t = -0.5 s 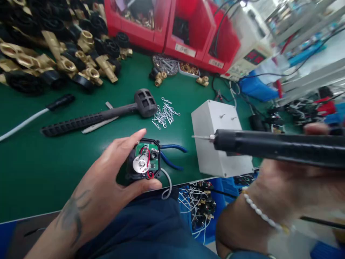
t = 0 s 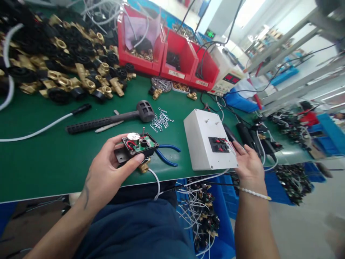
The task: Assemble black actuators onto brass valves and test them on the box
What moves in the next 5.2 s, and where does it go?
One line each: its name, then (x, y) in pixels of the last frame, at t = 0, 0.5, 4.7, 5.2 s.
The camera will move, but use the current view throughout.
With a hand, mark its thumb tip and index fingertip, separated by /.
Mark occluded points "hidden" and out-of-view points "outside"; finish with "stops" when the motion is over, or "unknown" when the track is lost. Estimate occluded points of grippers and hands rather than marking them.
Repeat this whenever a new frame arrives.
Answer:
black actuator with brass valve: (137, 149) (143, 142) (99, 145) (107, 143)
left hand: (142, 151)/(133, 136) (139, 135)/(139, 139) (105, 133)/(120, 141) (106, 136)/(127, 133)
right hand: (247, 141)/(245, 137) (210, 110)/(207, 117) unknown

